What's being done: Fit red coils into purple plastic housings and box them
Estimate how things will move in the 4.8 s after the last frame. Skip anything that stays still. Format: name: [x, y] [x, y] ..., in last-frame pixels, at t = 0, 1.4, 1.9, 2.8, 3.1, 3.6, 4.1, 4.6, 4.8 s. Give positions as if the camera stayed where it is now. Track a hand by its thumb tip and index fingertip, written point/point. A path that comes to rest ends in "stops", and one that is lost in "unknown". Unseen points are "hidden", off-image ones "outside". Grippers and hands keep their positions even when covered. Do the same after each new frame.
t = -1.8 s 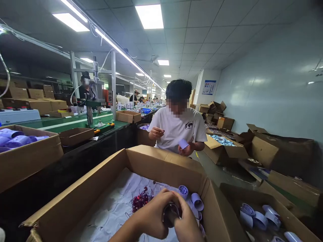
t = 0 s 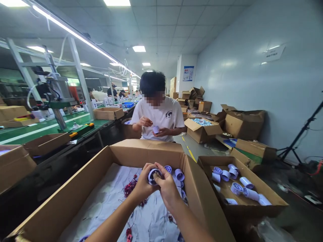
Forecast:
purple plastic housing: [154, 177] [152, 176] [155, 181] [200, 157] hidden hidden hidden hidden hidden
purple plastic housing: [168, 170] [168, 170] [168, 170] [168, 170] [168, 170] [168, 170] [165, 169] [146, 170] [142, 170]
red coil with wires: hidden hidden hidden hidden hidden hidden [133, 170] [135, 175] [136, 178]
left hand: [159, 184]/[159, 172] [157, 187]/[157, 172] [156, 190]/[159, 178] unknown
right hand: [152, 175]/[154, 164] [157, 169]/[153, 164] [151, 180]/[153, 169] [199, 159]/[185, 156] [138, 199]/[149, 205] [153, 215]/[152, 213] [165, 173]/[166, 169] [146, 158]/[148, 168] [148, 156]/[148, 165]

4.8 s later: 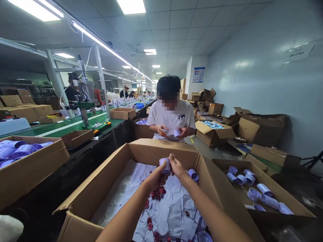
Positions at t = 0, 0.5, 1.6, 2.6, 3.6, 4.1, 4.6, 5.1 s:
purple plastic housing: [165, 165] [146, 158] [177, 177] [165, 167] [160, 162] [165, 165] [169, 168] [168, 168]
red coil with wires: [158, 172] [160, 178] [186, 162] [179, 173] [172, 174] [170, 169] [171, 173] hidden
left hand: [164, 158]/[168, 172] [140, 153]/[150, 158] [174, 191]/[173, 172] [173, 174]/[164, 162] [171, 169]/[160, 158] [171, 170]/[168, 159] [174, 171]/[170, 165] [173, 172]/[168, 164]
right hand: [168, 153]/[167, 162] [157, 182]/[160, 178] [187, 161]/[184, 159] [180, 172]/[176, 173] [173, 176]/[170, 177] [171, 172]/[170, 167] [171, 173]/[170, 172] [170, 173]/[168, 170]

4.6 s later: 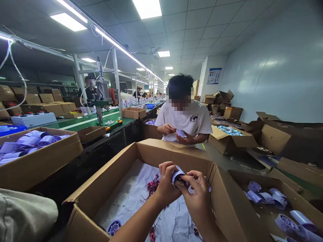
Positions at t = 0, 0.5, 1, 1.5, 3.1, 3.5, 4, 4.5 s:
purple plastic housing: [178, 177] [177, 176] [182, 183] [181, 185] hidden hidden hidden hidden
purple plastic housing: [207, 187] [207, 187] [207, 187] [207, 187] [204, 181] [181, 170] [182, 174] [180, 173]
left hand: [183, 179]/[178, 171] [182, 179]/[176, 170] [188, 188]/[184, 177] [183, 185]/[185, 181] [178, 171]/[178, 169] [178, 167]/[176, 165] [177, 168]/[176, 166] [175, 178]/[172, 168]
right hand: [179, 180]/[178, 179] [178, 180]/[176, 177] [179, 181]/[183, 176] [178, 182]/[185, 181] [194, 170]/[195, 170] [178, 169]/[178, 177] [176, 179]/[172, 179] [180, 175]/[178, 180]

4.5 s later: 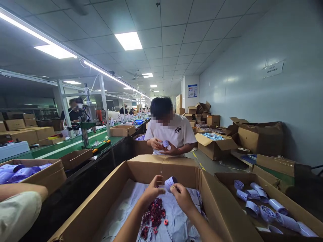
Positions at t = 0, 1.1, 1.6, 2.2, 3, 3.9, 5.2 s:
purple plastic housing: [170, 184] [154, 183] [152, 178] [150, 177] [156, 179] [161, 181] [168, 187]
red coil with wires: hidden [177, 185] [174, 185] [177, 184] [181, 183] [176, 188] [169, 189]
left hand: [167, 190]/[164, 181] [160, 187]/[160, 176] [153, 181]/[156, 172] [150, 180]/[156, 173] [154, 188]/[159, 174] [161, 184]/[161, 173] [171, 186]/[167, 178]
right hand: [171, 186]/[170, 192] [174, 186]/[171, 182] [172, 185]/[171, 181] [175, 185]/[173, 184] [179, 186]/[178, 181] [171, 189]/[168, 186] [170, 187]/[169, 189]

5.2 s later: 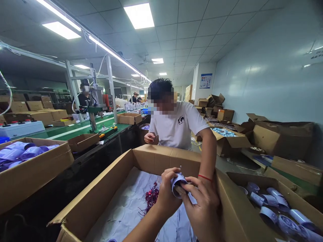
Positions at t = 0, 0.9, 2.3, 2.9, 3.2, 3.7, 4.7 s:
purple plastic housing: [179, 186] [183, 191] hidden hidden hidden hidden hidden
white paper sheet: [141, 210] [141, 210] [141, 210] [141, 210] [141, 210] [158, 221] [152, 217]
left hand: [181, 183]/[177, 175] [181, 185]/[184, 181] [163, 195]/[159, 194] [169, 173]/[167, 179] [167, 168]/[164, 176] [161, 191]/[157, 194] unknown
right hand: [181, 187]/[179, 188] [178, 188]/[178, 181] outside outside outside [197, 221]/[198, 211] [175, 186]/[171, 186]

